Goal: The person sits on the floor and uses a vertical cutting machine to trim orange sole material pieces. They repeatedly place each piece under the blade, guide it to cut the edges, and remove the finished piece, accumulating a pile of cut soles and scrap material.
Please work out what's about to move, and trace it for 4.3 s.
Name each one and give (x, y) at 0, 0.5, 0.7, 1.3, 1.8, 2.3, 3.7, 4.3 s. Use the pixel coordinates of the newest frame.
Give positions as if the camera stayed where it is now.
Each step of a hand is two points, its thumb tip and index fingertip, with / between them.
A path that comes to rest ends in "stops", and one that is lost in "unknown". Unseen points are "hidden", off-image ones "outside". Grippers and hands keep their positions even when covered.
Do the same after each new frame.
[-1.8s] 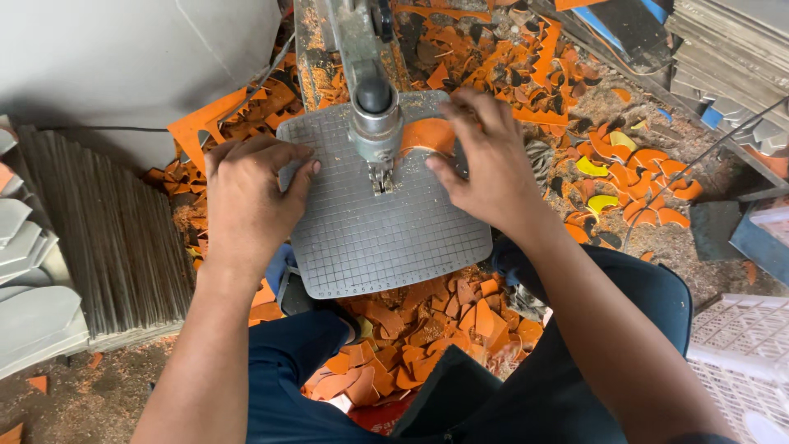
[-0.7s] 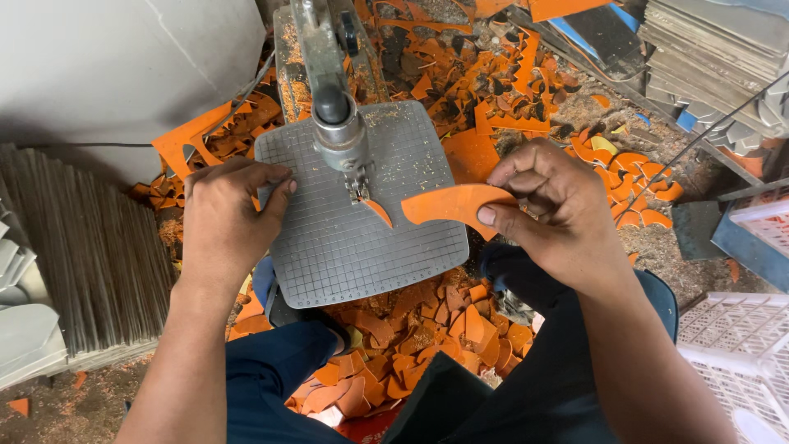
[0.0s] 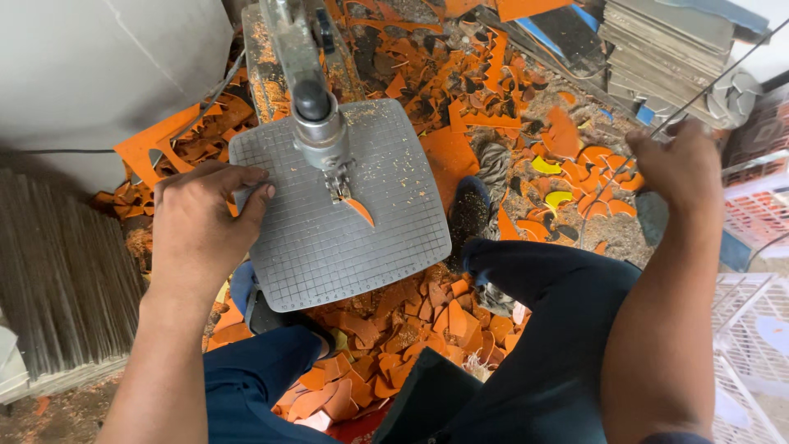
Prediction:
curved orange sole piece: hidden hidden hidden hidden hidden hidden (376, 235) (406, 218)
left hand: (267, 191)/(260, 177) (262, 190)/(257, 175) (265, 191)/(261, 177) (277, 210)/(268, 187) (299, 229)/(277, 183) (293, 224)/(274, 181) (343, 242)/(326, 236) (395, 281)/(412, 243)
right hand: (624, 127)/(662, 126) (388, 229)/(394, 217) (358, 218)/(368, 202) (496, 152)/(519, 154) (383, 312)/(390, 295) (340, 310)/(336, 293) (400, 259)/(391, 210) (407, 255)/(415, 237)

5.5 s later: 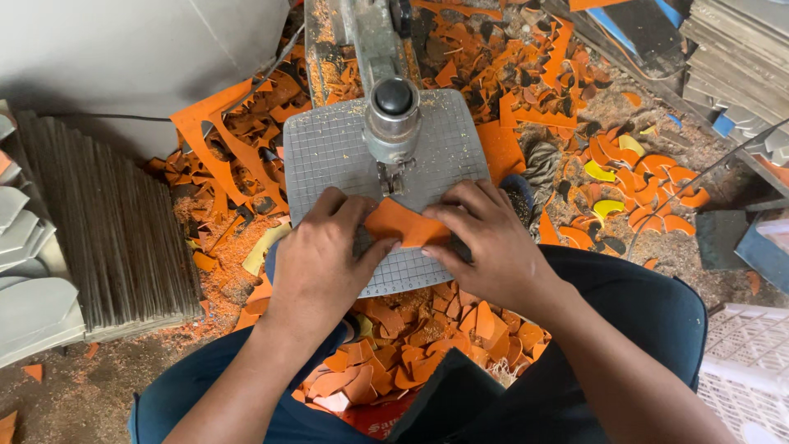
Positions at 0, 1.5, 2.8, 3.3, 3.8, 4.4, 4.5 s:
curved orange sole piece: (406, 224) (403, 218) (395, 211) (394, 211) (394, 210) stops
left hand: (393, 244)/(372, 207) (391, 237)/(381, 197) (379, 232)/(378, 189) (377, 228)/(373, 191) (387, 229)/(376, 192) (383, 225)/(376, 187) (382, 222)/(376, 185)
right hand: (427, 255)/(428, 216) (425, 237)/(433, 214) (408, 237)/(423, 218) (412, 238)/(431, 220) (408, 237)/(427, 221) (400, 234)/(421, 219) (399, 233)/(420, 219)

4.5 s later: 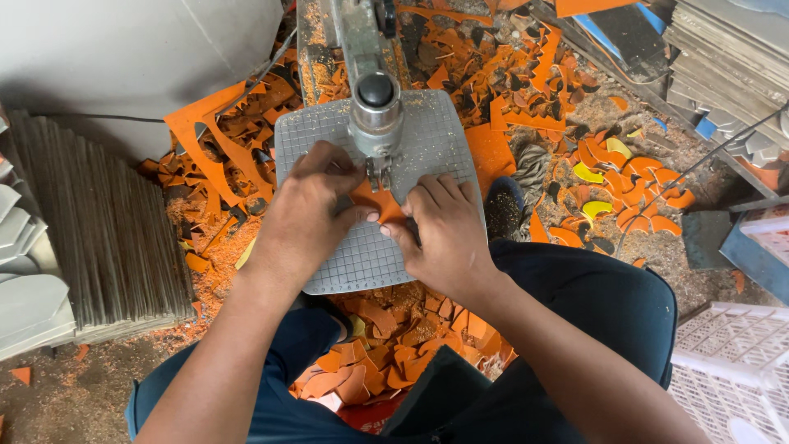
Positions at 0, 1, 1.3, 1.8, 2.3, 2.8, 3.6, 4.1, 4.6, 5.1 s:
curved orange sole piece: (378, 203) (376, 194) (374, 193) (372, 189) (367, 184) (366, 183) (364, 181) (363, 179) (360, 173) (363, 166)
left hand: (371, 218)/(365, 181) (365, 211)/(362, 165) (365, 211)/(360, 164) (362, 205)/(357, 158) (360, 203)/(352, 156) (377, 225)/(345, 161) (376, 219)/(356, 161) (373, 215)/(357, 156) (369, 209)/(353, 154) (367, 205)/(351, 148)
right hand: (388, 229)/(409, 215) (379, 222)/(409, 191) (374, 221)/(410, 186) (365, 222)/(413, 173) (363, 223)/(406, 157) (422, 187)/(408, 153) (421, 183)/(400, 169) (420, 180)/(396, 156) (419, 178)/(398, 157) (418, 178)/(401, 150)

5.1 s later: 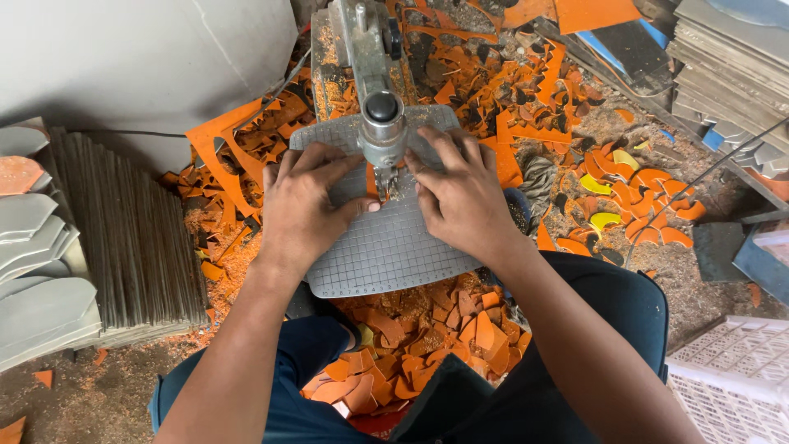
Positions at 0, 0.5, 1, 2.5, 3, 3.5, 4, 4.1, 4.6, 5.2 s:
curved orange sole piece: (372, 178) (374, 172) (424, 160) hidden hidden hidden hidden hidden hidden hidden
curved orange sole piece: hidden hidden hidden hidden hidden (426, 255) (414, 240) (412, 238) (406, 227) (404, 220)
left hand: (376, 214)/(361, 161) (369, 197)/(350, 153) (317, 170)/(301, 149) (348, 221)/(334, 212) (348, 224)/(334, 212) (357, 232)/(357, 227) (380, 230)/(374, 222) (379, 237)/(369, 222) (381, 238)/(368, 211) (386, 234)/(365, 204)
right hand: (425, 189)/(409, 162) (423, 184)/(416, 156) (438, 178)/(452, 176) (398, 331)/(406, 318) (350, 314)/(353, 299) (422, 292)/(428, 255) (429, 271)/(428, 225) (429, 270)/(431, 226) (425, 260)/(423, 216) (420, 253)/(422, 209)

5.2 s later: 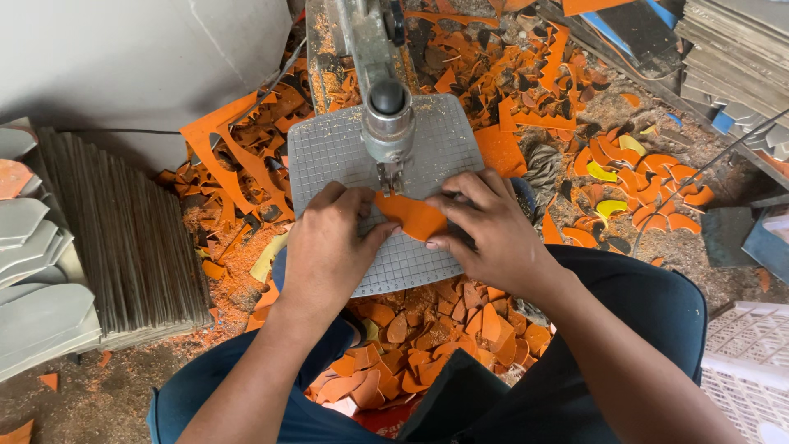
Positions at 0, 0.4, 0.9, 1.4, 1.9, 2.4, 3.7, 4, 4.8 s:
curved orange sole piece: (411, 216) (411, 215) (411, 216) (408, 217) (403, 215) (400, 212) (395, 206) stops
left hand: (393, 230)/(370, 200) (393, 231)/(373, 193) (402, 242)/(376, 194) (404, 241)/(371, 188) (399, 242)/(372, 184) (393, 237)/(372, 178) (384, 224)/(374, 165) (382, 219)/(373, 164) (378, 208)/(377, 157)
right hand: (428, 249)/(429, 204) (425, 246)/(432, 204) (421, 247)/(435, 202) (409, 256)/(435, 207) (403, 254)/(432, 209) (395, 252)/(428, 207) (378, 240)/(419, 207) (374, 237)/(415, 206) (371, 234)/(415, 201)

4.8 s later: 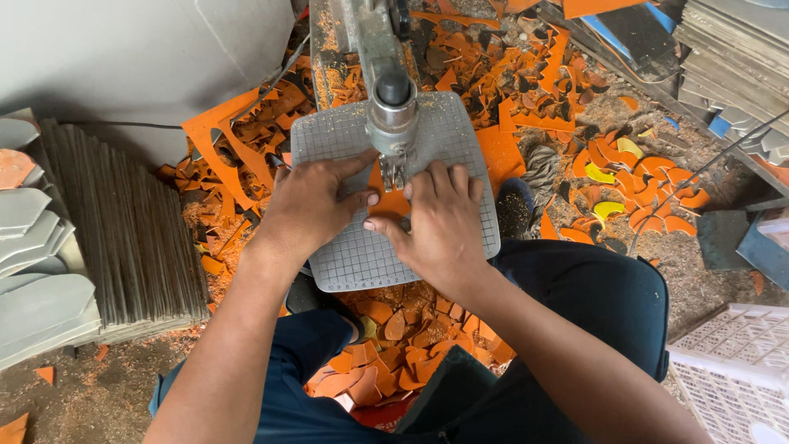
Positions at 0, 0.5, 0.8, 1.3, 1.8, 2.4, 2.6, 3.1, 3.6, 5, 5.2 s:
curved orange sole piece: (387, 197) (384, 196) (383, 196) (381, 193) (375, 189) (370, 185) (369, 183) (366, 178) (364, 174) (364, 142) (413, 126)
left hand: (375, 202)/(374, 152) (388, 226)/(364, 173) (393, 221)/(367, 177) (390, 220)/(367, 173) (385, 216)/(369, 168) (381, 213)/(368, 162) (380, 210)/(367, 160) (377, 207)/(364, 159) (369, 201)/(361, 157) (364, 163)/(347, 128) (345, 157)/(334, 131)
right hand: (367, 228)/(411, 196) (401, 244)/(419, 183) (423, 249)/(418, 197) (400, 238)/(409, 168) (394, 235)/(408, 164) (391, 233)/(407, 170) (391, 230)/(408, 169) (389, 227)/(408, 168) (388, 227)/(407, 167) (400, 207)/(418, 132) (418, 193)/(427, 138)

